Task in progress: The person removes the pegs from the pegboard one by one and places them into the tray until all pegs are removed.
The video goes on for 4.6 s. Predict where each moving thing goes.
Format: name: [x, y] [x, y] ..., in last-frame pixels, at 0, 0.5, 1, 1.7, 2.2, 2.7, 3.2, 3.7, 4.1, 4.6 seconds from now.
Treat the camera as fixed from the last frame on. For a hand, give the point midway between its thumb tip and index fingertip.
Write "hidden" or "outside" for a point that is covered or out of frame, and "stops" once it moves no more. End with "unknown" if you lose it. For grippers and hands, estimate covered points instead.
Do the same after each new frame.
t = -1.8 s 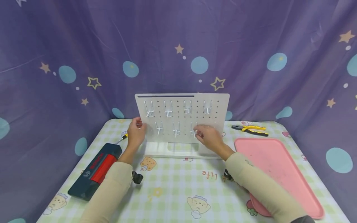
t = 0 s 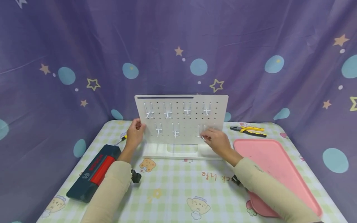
white wire peg hook: [201, 132] [219, 137] [239, 142] [244, 149] stops
right hand: [197, 137] [215, 140] [235, 143] [240, 150] [241, 149] [245, 137] [219, 132] [191, 132] [177, 133] [172, 133]

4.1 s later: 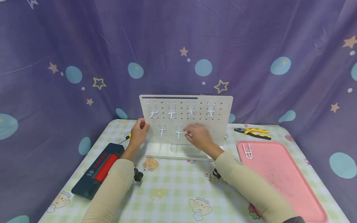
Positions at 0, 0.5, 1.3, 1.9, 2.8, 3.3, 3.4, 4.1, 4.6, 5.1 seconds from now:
white wire peg hook: [179, 131] [179, 131] [179, 130] [179, 131] [206, 130] [225, 133] [229, 132] [257, 130] [263, 145] [261, 151]
right hand: [180, 133] [175, 133] [175, 132] [175, 134] [201, 134] [220, 135] [225, 135] [253, 133] [259, 147] [257, 152]

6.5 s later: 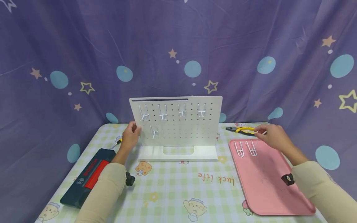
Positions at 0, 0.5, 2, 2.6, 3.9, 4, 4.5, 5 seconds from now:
white wire peg hook: [154, 131] [154, 131] [154, 132] [153, 132] [157, 133] [158, 134] [169, 137] [204, 135]
right hand: [250, 133] [228, 129] [152, 134] [151, 132] [153, 134] [153, 135] [166, 140] [199, 137]

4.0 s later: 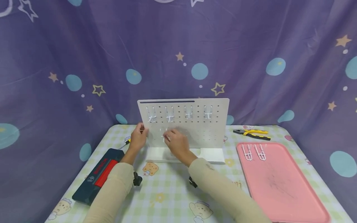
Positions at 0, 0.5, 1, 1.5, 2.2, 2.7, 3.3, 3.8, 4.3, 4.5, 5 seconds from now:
white wire peg hook: [165, 135] [175, 139] [210, 137] [237, 134] [273, 138] [270, 150] stops
right hand: [160, 137] [173, 141] [206, 140] [234, 136] [269, 140] [268, 149] [269, 152] [273, 140] [249, 129] [238, 125] [213, 115]

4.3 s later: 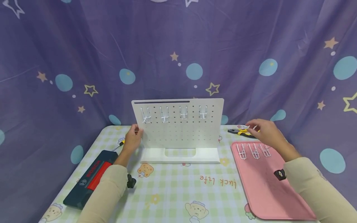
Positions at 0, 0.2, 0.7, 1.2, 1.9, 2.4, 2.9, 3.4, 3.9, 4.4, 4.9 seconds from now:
white wire peg hook: [203, 112] [203, 112] [203, 112] [203, 113] [202, 113] [202, 112] [212, 116] [230, 132] [240, 148] [245, 162] [247, 168]
right hand: [244, 128] [232, 124] [208, 115] [200, 114] [199, 113] [199, 113] [208, 118] [225, 134] [235, 149] [241, 162] [242, 168]

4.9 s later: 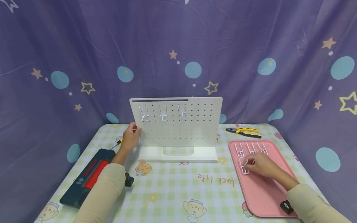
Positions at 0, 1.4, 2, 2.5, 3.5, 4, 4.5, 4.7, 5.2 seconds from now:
white wire peg hook: [182, 111] [182, 111] [182, 111] [182, 111] [181, 112] [181, 111] [182, 112] [184, 113] [200, 118]
right hand: [240, 166] [241, 149] [212, 134] [193, 121] [179, 113] [179, 113] [178, 113] [180, 114] [194, 119]

